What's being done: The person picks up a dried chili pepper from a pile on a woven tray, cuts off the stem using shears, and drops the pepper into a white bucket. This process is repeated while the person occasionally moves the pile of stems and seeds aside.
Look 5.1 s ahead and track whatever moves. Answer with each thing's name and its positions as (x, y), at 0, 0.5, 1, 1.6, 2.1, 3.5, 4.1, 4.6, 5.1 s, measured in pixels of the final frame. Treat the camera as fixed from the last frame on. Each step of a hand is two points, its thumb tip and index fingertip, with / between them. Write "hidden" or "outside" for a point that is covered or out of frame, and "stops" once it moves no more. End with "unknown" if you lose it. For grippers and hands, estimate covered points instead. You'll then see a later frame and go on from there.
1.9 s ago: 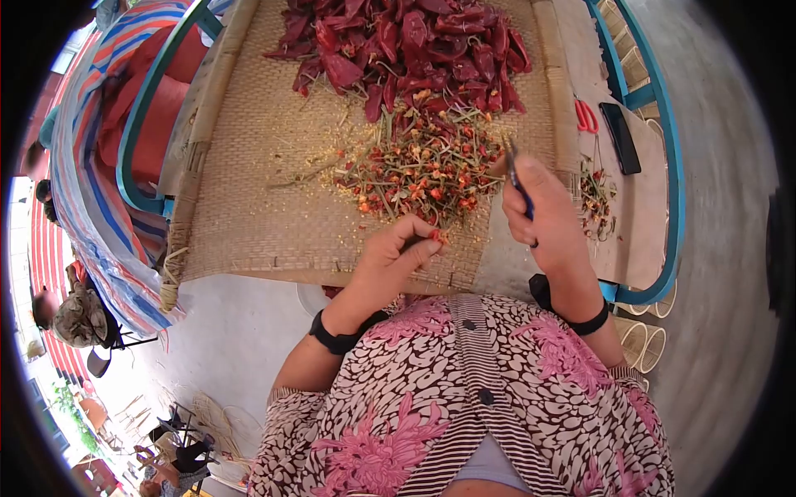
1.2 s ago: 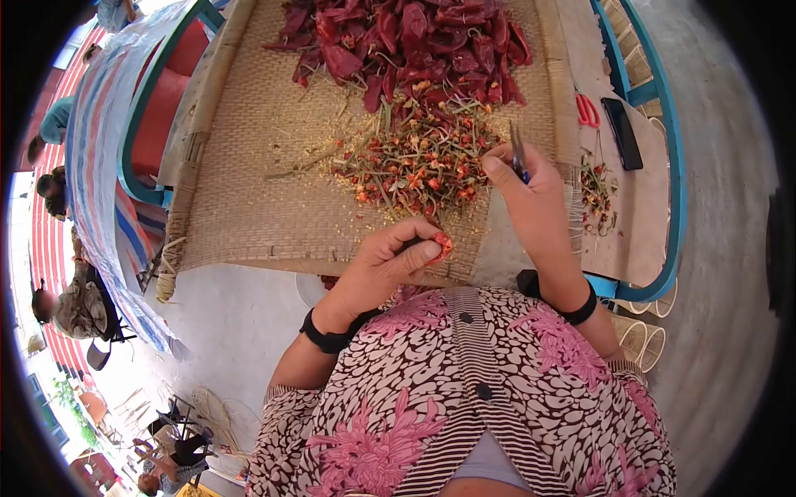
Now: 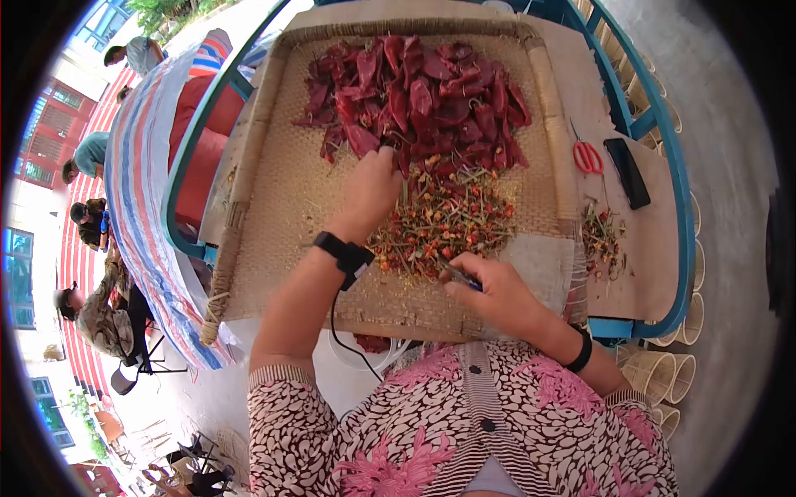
blue-handled shears: (463, 276) (463, 275) (474, 267) (460, 250) (459, 253) (462, 280) (491, 248) (481, 256) (476, 268)
bunch of dried red chili peppers: hidden (399, 171) (399, 191) (405, 240) (405, 241) (412, 258) (409, 260) (390, 270) (365, 153)
left hand: (392, 175)/(383, 162) (400, 179)/(387, 169) (404, 199)/(395, 183) (421, 249)/(421, 216) (411, 250)/(411, 223) (424, 259)/(425, 247) (420, 256)/(418, 248) (415, 275)/(403, 248) (357, 163)/(369, 139)
right hand: (451, 289)/(454, 277) (454, 287)/(453, 279) (454, 272)/(457, 258) (449, 268)/(456, 233) (449, 269)/(452, 237) (461, 260)/(452, 277) (493, 238)/(472, 250) (485, 235)/(464, 233) (478, 245)/(459, 261)

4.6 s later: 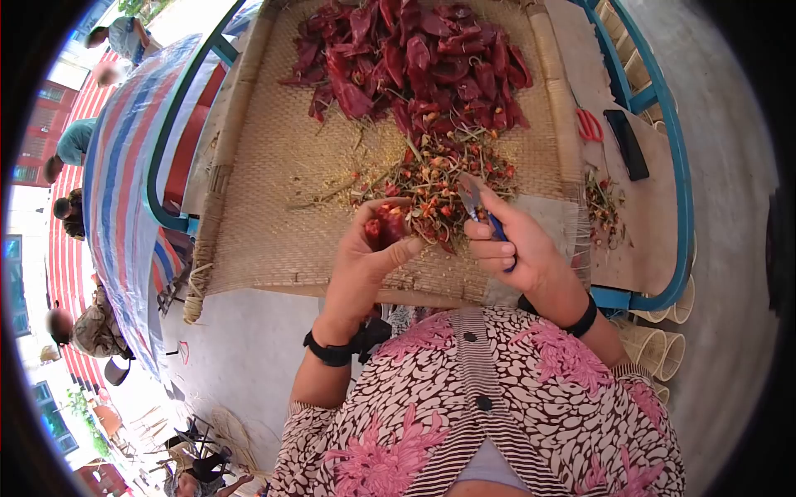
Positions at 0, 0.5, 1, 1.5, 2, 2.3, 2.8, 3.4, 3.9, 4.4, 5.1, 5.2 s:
blue-handled shears: (483, 214) (478, 226) (488, 225) (460, 210) (444, 228) (453, 232) (442, 246) (431, 261) (447, 264) (440, 244) (460, 258) (460, 252)
bunch of dried red chili peppers: (386, 226) (357, 109) (363, 142) (373, 194) (371, 218) (383, 230) (389, 254) (382, 263) (389, 256) (389, 254) (405, 258) (405, 251)
left hand: (413, 232)/(399, 203) (348, 118)/(361, 93) (335, 126)/(341, 113) (388, 194)/(388, 184) (393, 218)/(392, 207) (407, 231)/(409, 217) (412, 249)/(407, 235) (404, 267)/(410, 252) (413, 257)/(418, 246) (410, 255)/(413, 250) (422, 251)/(426, 237) (424, 244)/(426, 229)
right hand: (487, 192)/(464, 189) (479, 202)/(460, 218) (492, 201)/(459, 215) (450, 225)/(451, 194) (442, 241)/(440, 218) (453, 245)/(450, 223) (450, 251)/(441, 247) (441, 275)/(440, 246) (444, 244)/(438, 271) (437, 257)/(445, 239) (460, 231)/(453, 267) (462, 227)/(452, 261)

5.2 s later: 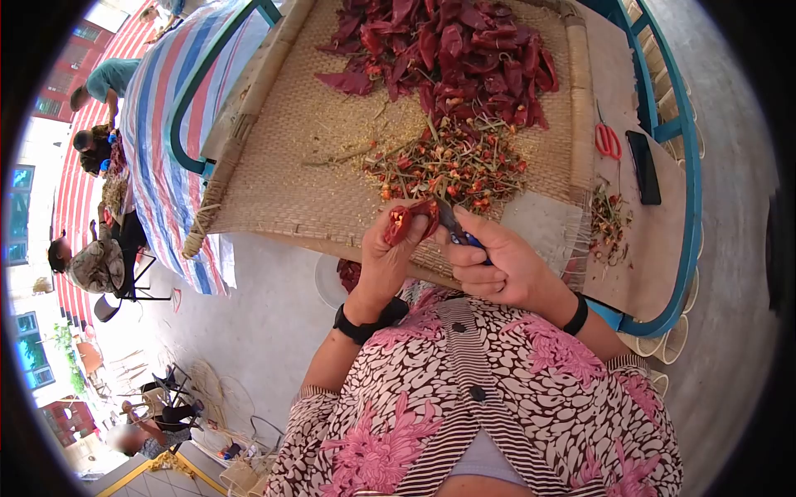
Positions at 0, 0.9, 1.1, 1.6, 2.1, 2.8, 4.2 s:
blue-handled shears: (458, 231) (469, 230) (531, 193) (502, 203) (507, 207) (512, 214) (466, 211)
bunch of dried red chili peppers: (404, 222) (416, 223) (400, 238) (338, 241) (293, 104) (351, 103) (405, 216)
flat dried red chili pepper: (348, 82) (348, 82) (348, 82) (348, 82) (348, 82) (353, 99) (429, 207)
left hand: (424, 219)/(428, 205) (436, 220)/(441, 208) (409, 233)/(413, 222) (355, 229)/(362, 213) (319, 118)/(300, 109) (351, 113)/(352, 92) (431, 210)/(429, 195)
right hand: (464, 207)/(449, 239) (477, 210)/(456, 239) (524, 190)/(507, 208) (510, 182)/(479, 185) (513, 182)/(480, 196) (515, 184)/(486, 200) (470, 228)/(475, 206)

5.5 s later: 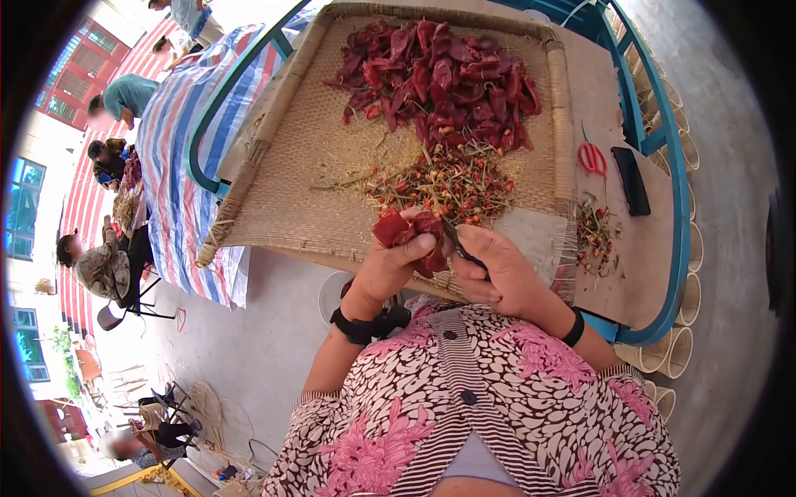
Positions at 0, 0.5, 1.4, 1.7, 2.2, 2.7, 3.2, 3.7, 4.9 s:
blue-handled shears: (460, 247) (476, 235) (486, 225) (490, 226) (488, 226) (501, 230) (504, 238) (463, 214) (458, 243)
bunch of dried red chili peppers: (400, 231) (410, 234) (331, 302) hidden hidden hidden hidden hidden hidden
bunch of dried red chili peppers: hidden hidden hidden hidden hidden hidden (394, 154) (404, 202) (415, 230)
left hand: (433, 239)/(435, 224) (436, 245)/(435, 227) (340, 307)/(325, 295) (299, 290)/(293, 285) (330, 175)/(327, 158) (438, 110)/(459, 88) (385, 158)/(378, 150) (408, 215)/(414, 189) (418, 240)/(413, 226)
right hand: (467, 231)/(452, 253) (487, 211)/(469, 228) (491, 206)/(461, 216) (497, 204)/(468, 217) (492, 205)/(465, 219) (505, 204)/(479, 218) (508, 210)/(483, 224) (461, 226)/(458, 216) (453, 256)/(455, 231)

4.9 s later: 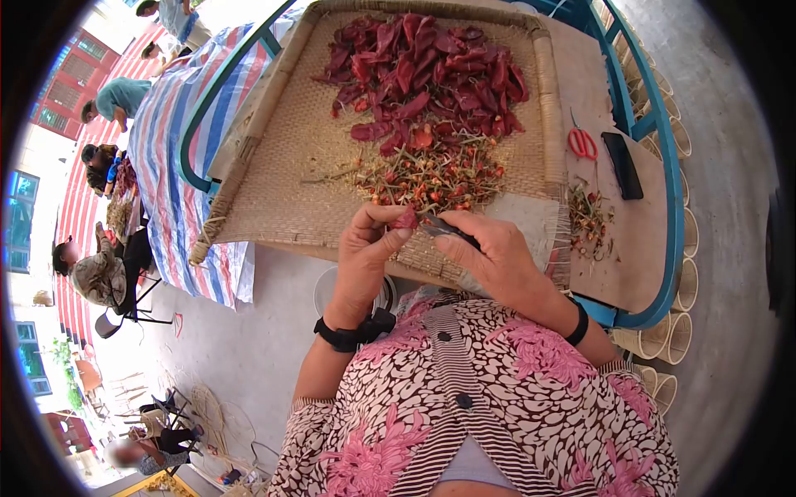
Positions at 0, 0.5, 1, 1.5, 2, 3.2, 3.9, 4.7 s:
blue-handled shears: (448, 231) (444, 224) (451, 234) (443, 224) (461, 221) (495, 215) (444, 220) (452, 227)
bunch of dried red chili peppers: (403, 220) (414, 220) (419, 216) (420, 223) (417, 235) (394, 133) (381, 210) (382, 228)
left hand: (407, 230)/(400, 216) (418, 229)/(417, 220) (418, 228)/(412, 212) (419, 234)/(413, 223) (414, 227)/(409, 223) (391, 142)/(387, 126) (383, 165)/(383, 159) (396, 206)/(375, 183)
right hand: (443, 244)/(445, 219) (446, 235)/(445, 223) (456, 219)/(434, 237) (445, 234)/(442, 218) (471, 202)/(447, 220) (496, 192)/(474, 205) (442, 224)/(438, 225) (443, 241)/(444, 214)

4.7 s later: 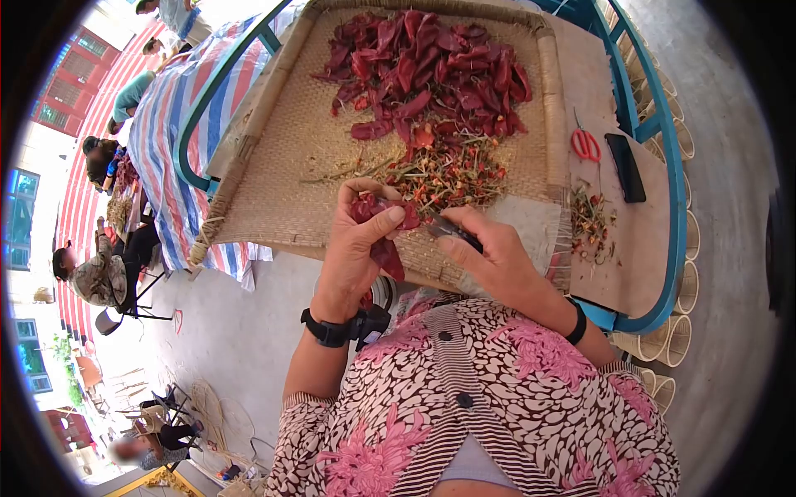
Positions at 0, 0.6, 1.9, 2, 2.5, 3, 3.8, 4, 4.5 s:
blue-handled shears: (453, 231) (451, 234) (455, 231) (455, 228) (453, 227) (448, 217) (455, 211) (451, 222) (447, 223)
bunch of dried red chili peppers: (382, 231) (387, 235) (393, 233) (391, 231) (393, 232) (410, 218) (398, 224) (402, 225) (402, 229)
left hand: (396, 210)/(375, 185) (403, 223)/(382, 200) (407, 219)/(382, 200) (405, 218)/(380, 199) (406, 220)/(382, 203) (422, 221)/(408, 190) (420, 221)/(414, 214) stops
right hand: (443, 245)/(445, 217) (446, 248)/(447, 220) (448, 248)/(450, 216) (448, 246)/(452, 215) (448, 242)/(452, 213) (452, 230)/(446, 217) (462, 220)/(450, 213) (445, 238)/(450, 209) (448, 236)/(450, 213)

